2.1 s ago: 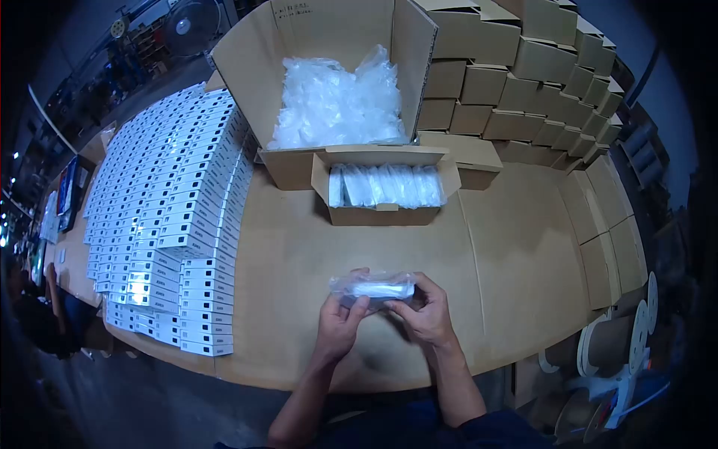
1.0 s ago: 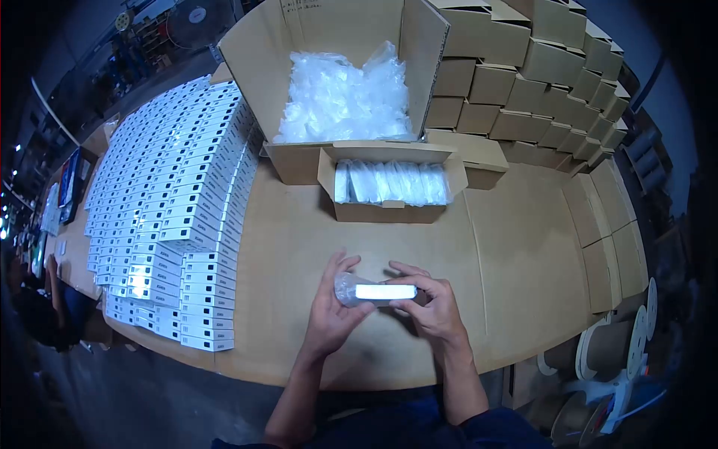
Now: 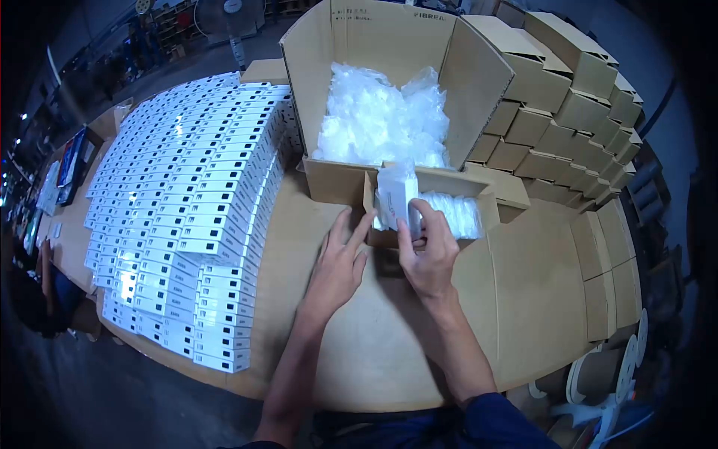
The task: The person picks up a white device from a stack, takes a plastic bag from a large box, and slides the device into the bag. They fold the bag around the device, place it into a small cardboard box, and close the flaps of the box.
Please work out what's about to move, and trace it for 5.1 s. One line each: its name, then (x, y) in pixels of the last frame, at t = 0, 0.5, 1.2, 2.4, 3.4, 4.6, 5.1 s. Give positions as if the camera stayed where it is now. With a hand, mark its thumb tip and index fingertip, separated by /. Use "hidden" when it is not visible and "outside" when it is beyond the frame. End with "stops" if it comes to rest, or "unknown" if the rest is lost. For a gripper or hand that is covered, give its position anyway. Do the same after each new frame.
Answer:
white device in a clear plastic bag: (398, 200) (395, 196) (394, 207) (400, 277) (400, 277) hidden hidden
small brown cardboard box: (429, 218) (426, 215) (426, 218) (427, 273) (429, 274) (430, 283) (433, 284)
left hand: (365, 252)/(368, 212) (360, 247)/(366, 213) (357, 255)/(342, 212) (368, 232)/(382, 220) (378, 274)/(375, 234) (432, 294)/(388, 233) (410, 301)/(400, 283)
right hand: (403, 222)/(414, 202) (389, 213)/(397, 188) (364, 241)/(390, 201) (499, 270)/(493, 281) (457, 317)/(485, 267) (434, 297)/(485, 254) (447, 329)/(459, 313)

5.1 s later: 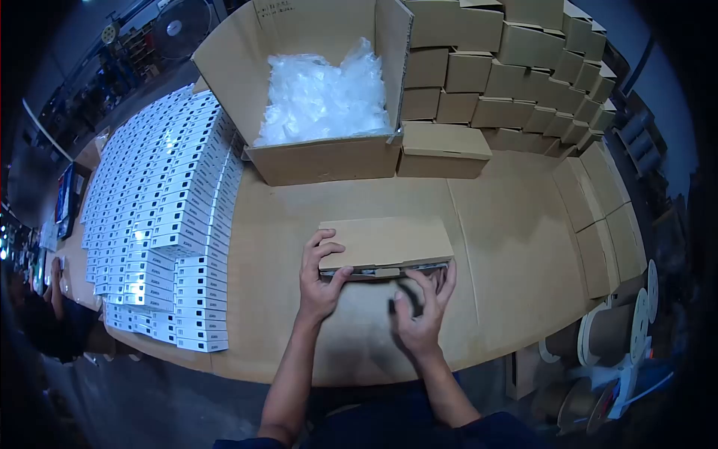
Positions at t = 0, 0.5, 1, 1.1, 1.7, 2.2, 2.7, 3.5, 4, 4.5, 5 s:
small brown cardboard box: (385, 248) (384, 247) (382, 245) (384, 245) (383, 245) (384, 246) (381, 245) (381, 226) (377, 227) (380, 228) (381, 221)
left hand: (354, 267)/(341, 250) (351, 282)/(353, 259) (367, 280)/(375, 257) (366, 280)/(375, 258) unknown
right hand: (400, 293)/(409, 275) (398, 289)/(398, 281) (400, 289)/(399, 279) (440, 270)/(445, 260) (449, 261)/(451, 253) (448, 263)/(447, 258) (407, 286)/(404, 264) (396, 259)/(399, 253) (394, 259)/(397, 258) (394, 255)/(400, 260) (393, 248)/(426, 228)

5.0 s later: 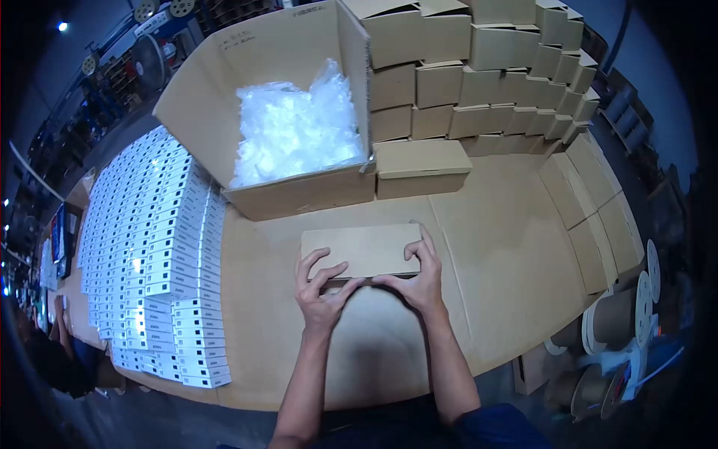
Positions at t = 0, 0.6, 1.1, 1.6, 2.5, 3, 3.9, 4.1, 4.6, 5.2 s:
small brown cardboard box: (361, 253) (497, 241) (579, 172) (580, 174) (566, 187) stops
small brown cardboard box: (421, 168) (421, 168) (421, 168) (421, 168) (421, 165) (427, 233) (356, 319) (350, 274) (348, 215) (354, 207)
left hand: (358, 282)/(342, 267) (475, 247)/(466, 198) (561, 156)/(565, 135) (562, 156)/(562, 155) (409, 206)/(376, 180) (382, 246)/(371, 231) (333, 346)/(303, 309) (322, 294)/(296, 262) (304, 216)/(292, 210) (317, 217)/(289, 205)
right hand: (375, 279)/(407, 255) (515, 282)/(549, 257) (590, 202)/(612, 202) (589, 205)/(607, 207) (454, 185)/(479, 158) (464, 256)/(478, 215) (389, 334)/(415, 283) (382, 291)/(402, 239) (381, 221)/(397, 182) (421, 191)/(432, 181)

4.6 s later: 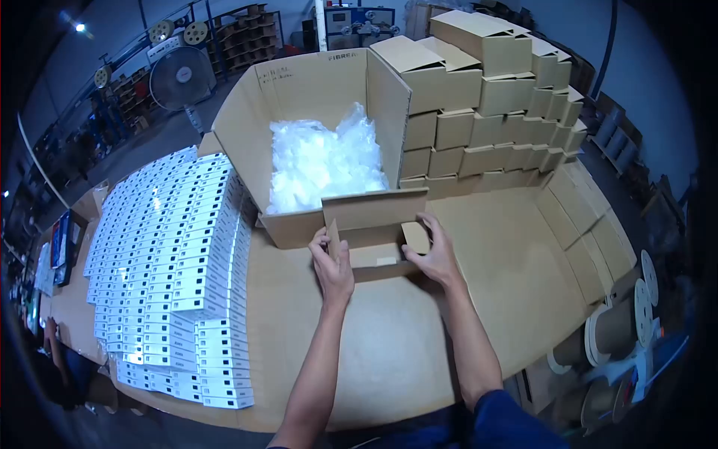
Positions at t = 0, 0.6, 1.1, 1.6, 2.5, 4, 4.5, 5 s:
square white device with logo: hidden hidden (182, 321) (176, 316) (344, 215) (398, 264) (415, 318) (421, 318)
clear plastic bag: hidden hidden hidden hidden hidden (360, 290) (400, 332) (392, 323)
left hand: (343, 242)/(328, 237) (355, 242)/(327, 232) (251, 353)/(232, 336) (205, 333)/(186, 313) (283, 236)/(288, 219) (362, 288)/(361, 278) (394, 330)/(383, 320) (379, 323)/(382, 321)
right hand: (408, 247)/(421, 214) (440, 221)/(448, 213) (322, 304)/(309, 272) (231, 305)/(194, 278) (358, 227)/(344, 226) (383, 292)/(389, 293) (395, 353)/(400, 333) (403, 340)/(404, 336)

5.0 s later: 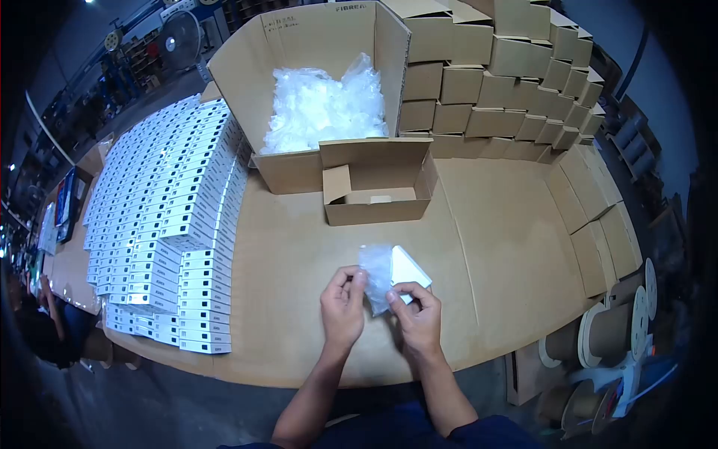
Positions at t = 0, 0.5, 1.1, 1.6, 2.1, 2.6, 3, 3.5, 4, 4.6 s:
square white device with logo: (406, 273) (387, 264) (409, 259) (403, 266) (397, 273) (407, 273) (411, 267) (386, 246) (383, 251) (357, 260)
clear plastic bag: (376, 276) (375, 279) (362, 280) (370, 281) (363, 300) (357, 278) (358, 279) (364, 299) stops
left hand: (361, 273)/(364, 272) (355, 274)/(360, 273) (312, 268)/(305, 254) (369, 289)/(360, 268) (353, 281)/(349, 286) (311, 260)/(286, 236) (373, 300)/(352, 274) (371, 312)/(353, 290) (369, 312)/(352, 288) (366, 308)/(352, 281)
right hand: (386, 297)/(388, 293) (373, 295)/(376, 273) (388, 285)/(396, 285) (386, 295)/(391, 286) (382, 300)/(387, 290) (389, 300)/(395, 294) (405, 290)/(405, 281) (406, 261)/(432, 233) (402, 257)/(398, 248) (389, 250)/(369, 243)

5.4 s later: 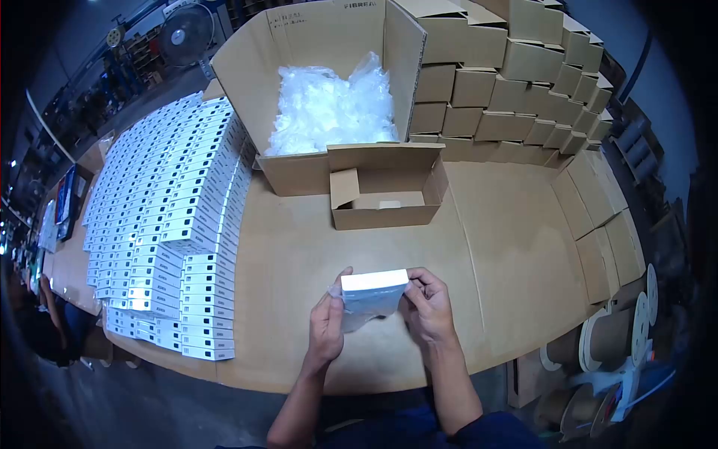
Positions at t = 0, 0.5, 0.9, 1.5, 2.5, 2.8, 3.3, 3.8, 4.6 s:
small brown cardboard box: (386, 190) (386, 190) (386, 190) (386, 190) (381, 191) (382, 188) (382, 188) (369, 194) (369, 194)
square white device with logo: (374, 292) (372, 300) (369, 303) (369, 301) (414, 174) (420, 177) (424, 184) (397, 189) (397, 189)
clear plastic bag: (369, 305) (370, 296) (367, 298) (363, 300) (412, 169) (418, 175) (424, 183) (397, 189) (397, 189)
square white device with logo: hidden hidden hidden hidden (176, 246) (176, 246) (176, 246) (176, 246) (183, 262)
left hand: (335, 296)/(344, 272) (334, 294)/(338, 267) (343, 294)/(357, 291) (325, 288)/(336, 280) (346, 257)/(341, 212) (348, 252)/(340, 206) (352, 253)/(341, 208) (218, 284)/(192, 256) (186, 286)/(176, 264)
right hand: (404, 282)/(399, 279) (373, 309)/(383, 273) (393, 290)/(386, 287) (379, 311)/(376, 292) (424, 193)/(429, 185) (428, 189)/(433, 182) (431, 191)/(436, 189) (281, 249)/(265, 202) (224, 261)/(208, 212)

